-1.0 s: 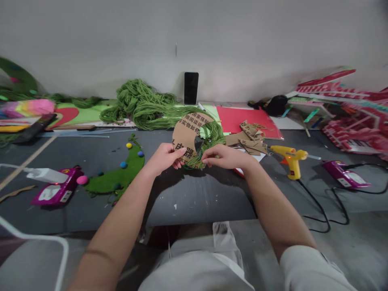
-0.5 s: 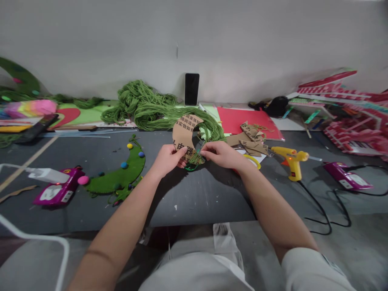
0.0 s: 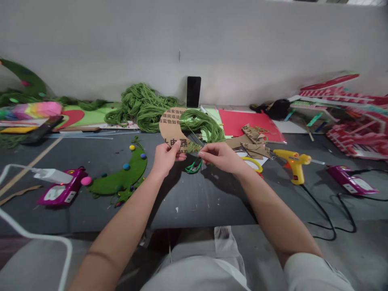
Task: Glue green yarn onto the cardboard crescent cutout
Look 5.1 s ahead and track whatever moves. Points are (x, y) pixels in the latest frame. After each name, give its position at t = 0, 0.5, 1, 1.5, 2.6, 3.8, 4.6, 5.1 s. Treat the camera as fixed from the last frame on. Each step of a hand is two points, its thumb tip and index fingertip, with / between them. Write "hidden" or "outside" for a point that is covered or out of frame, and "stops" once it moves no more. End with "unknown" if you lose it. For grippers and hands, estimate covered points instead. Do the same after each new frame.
cardboard crescent cutout: (172, 132) (168, 129) (191, 145) (178, 134) (182, 169) (174, 173) (169, 172) (182, 177)
green yarn strand: (195, 148) (192, 145) (199, 166) (196, 151) (203, 148) (201, 153) stops
left hand: (180, 142)/(182, 149) (174, 136)/(177, 143) (194, 156)/(189, 165) (187, 144)/(186, 150) (202, 154)/(189, 159) (200, 158)/(201, 149) stops
right hand: (199, 154)/(200, 159) (195, 163)/(196, 168) (202, 162)/(204, 166) (200, 149)/(200, 151) (212, 151)/(210, 154) (209, 158)/(202, 151) (207, 159)/(205, 159) (208, 158)/(207, 160)

